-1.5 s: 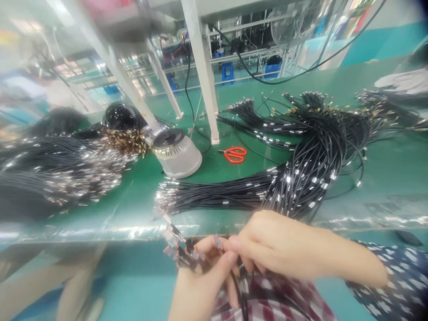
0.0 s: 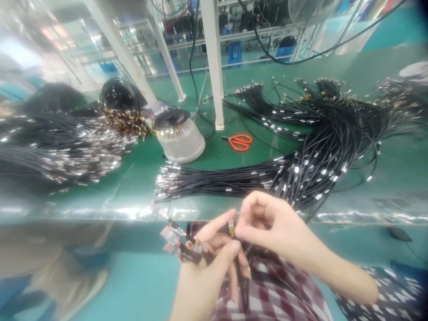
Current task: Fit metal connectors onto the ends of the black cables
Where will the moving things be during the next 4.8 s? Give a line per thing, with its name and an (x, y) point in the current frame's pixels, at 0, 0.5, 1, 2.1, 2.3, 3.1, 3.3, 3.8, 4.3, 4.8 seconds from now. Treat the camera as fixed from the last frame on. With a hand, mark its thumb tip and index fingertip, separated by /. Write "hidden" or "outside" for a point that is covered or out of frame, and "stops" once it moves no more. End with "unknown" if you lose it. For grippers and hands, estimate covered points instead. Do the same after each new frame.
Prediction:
small bunch of black cables with metal connectors: (191, 248) (189, 248) (189, 246) (182, 253) (182, 253) (183, 242) (184, 235) (178, 228) (194, 221) (186, 223)
piece of yellow tape: (234, 233) (233, 234) hidden (230, 239) (228, 239) (221, 233) (220, 232) hidden hidden hidden
left hand: (237, 238)/(232, 212) (236, 238)/(233, 213) (229, 228)/(233, 215) (233, 242)/(231, 252) (232, 241)/(231, 248) (229, 239)/(228, 248) (226, 235)/(225, 248) (210, 219)/(220, 223) (232, 229)/(232, 233) (225, 223)/(225, 226)
right hand: (237, 233)/(245, 219) (237, 232)/(243, 219) (234, 236)/(242, 223) (231, 232)/(243, 222) (227, 236)/(241, 218) (221, 237)/(230, 209) (218, 228)/(226, 211) (234, 221)/(232, 240) (222, 255)/(218, 262) (212, 207)/(224, 211)

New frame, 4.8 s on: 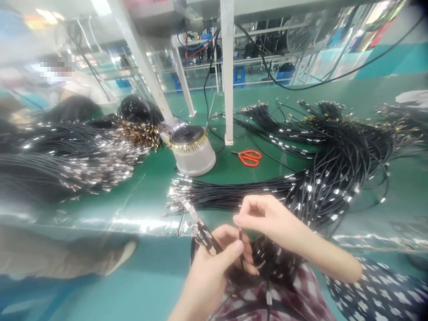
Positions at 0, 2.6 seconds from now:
red-handled scissors: (248, 158) outside
right hand: (232, 223)/(245, 228) outside

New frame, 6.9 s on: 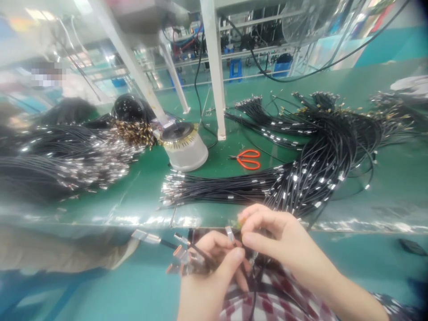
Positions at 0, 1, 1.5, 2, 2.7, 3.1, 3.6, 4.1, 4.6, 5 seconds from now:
small bunch of black cables with metal connectors: (193, 257) (197, 252) (196, 253) (188, 249) (186, 248) (186, 246) (182, 244) (181, 232) (177, 216) (196, 248)
piece of yellow tape: (239, 237) (238, 240) (236, 236) (232, 234) (228, 232) (226, 234) (220, 229) (208, 219) hidden hidden
piece of yellow tape: (239, 223) hidden hidden hidden hidden hidden (217, 212) (236, 199) (233, 202) (231, 204)
left hand: (242, 245)/(235, 255) (245, 246)/(238, 256) (245, 242)/(241, 248) (230, 233)/(237, 244) (235, 241)/(228, 248) (228, 236)/(230, 246) (228, 240)/(227, 247) (216, 221)/(219, 234) (210, 212)/(209, 211) (245, 246)/(238, 250)
right hand: (240, 237)/(247, 244) (237, 235)/(246, 246) (234, 232)/(245, 241) (235, 226)/(239, 243) (234, 229)/(238, 240) (226, 228)/(233, 239) (220, 239)/(222, 236) (235, 228)/(231, 228) (258, 282)/(254, 286) (233, 199)/(232, 205)

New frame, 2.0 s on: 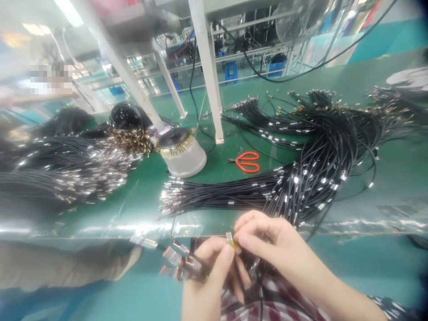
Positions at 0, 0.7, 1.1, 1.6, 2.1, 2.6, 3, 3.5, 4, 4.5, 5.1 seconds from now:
small bunch of black cables with metal connectors: (188, 263) (186, 263) (186, 260) (182, 258) (180, 244) (176, 228) (197, 261) (197, 251) (190, 248) (188, 252) (188, 255)
piece of yellow tape: (233, 244) (230, 243) (227, 244) (221, 240) (208, 229) hidden hidden hidden hidden hidden hidden
piece of yellow tape: hidden hidden hidden (217, 221) (237, 206) (234, 209) (231, 212) (227, 217) (237, 235) (230, 239) (230, 240)
left hand: (232, 244)/(239, 255) (237, 252)/(230, 260) (230, 247)/(232, 257) (230, 251)/(229, 258) (217, 232)/(220, 245) (210, 222)/(209, 220) (248, 257)/(241, 261) (246, 248)/(242, 252) (239, 243)/(233, 250) (239, 245)/(235, 256) (240, 247)/(236, 258)
right hand: (236, 236)/(241, 255) (236, 239)/(240, 252) (228, 238)/(235, 250) (221, 250)/(223, 247) (237, 237)/(233, 237) (264, 295)/(259, 301) (233, 207)/(233, 214) (237, 228)/(235, 233) (241, 235)/(250, 227) (234, 236)/(248, 228) (231, 236)/(247, 229)

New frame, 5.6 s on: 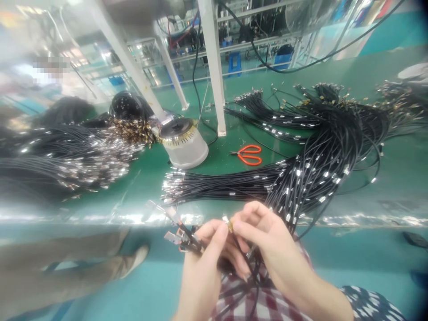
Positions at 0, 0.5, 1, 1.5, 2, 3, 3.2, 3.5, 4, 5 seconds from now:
small bunch of black cables with metal connectors: (189, 240) (189, 246) (189, 244) (188, 250) (188, 249) (190, 224) (192, 225) (208, 219) (195, 231) hidden
piece of yellow tape: (231, 226) (237, 232) (230, 228) (228, 233) (229, 235) hidden hidden hidden hidden hidden
left hand: (228, 224)/(241, 241) (231, 228)/(240, 244) (240, 235)/(232, 244) (233, 235)/(236, 241) (237, 239)/(235, 247) (223, 223)/(227, 219) (235, 237)/(233, 225) (258, 258)/(251, 261) (233, 227)/(239, 229) unknown
right hand: (233, 222)/(246, 222) (247, 218)/(240, 221) (238, 224)/(245, 240) (226, 226)/(236, 238) (227, 232)/(236, 242) (246, 311)/outside (244, 311)/outside (212, 242)/(217, 228) (232, 210)/(236, 219) (198, 124)/(199, 126)

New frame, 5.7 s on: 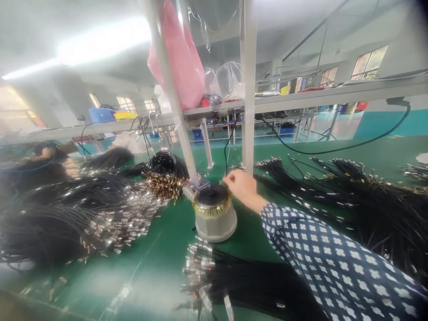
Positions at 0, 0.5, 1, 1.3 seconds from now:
right hand: (226, 178)/(227, 177) (226, 180)/(227, 179) outside outside

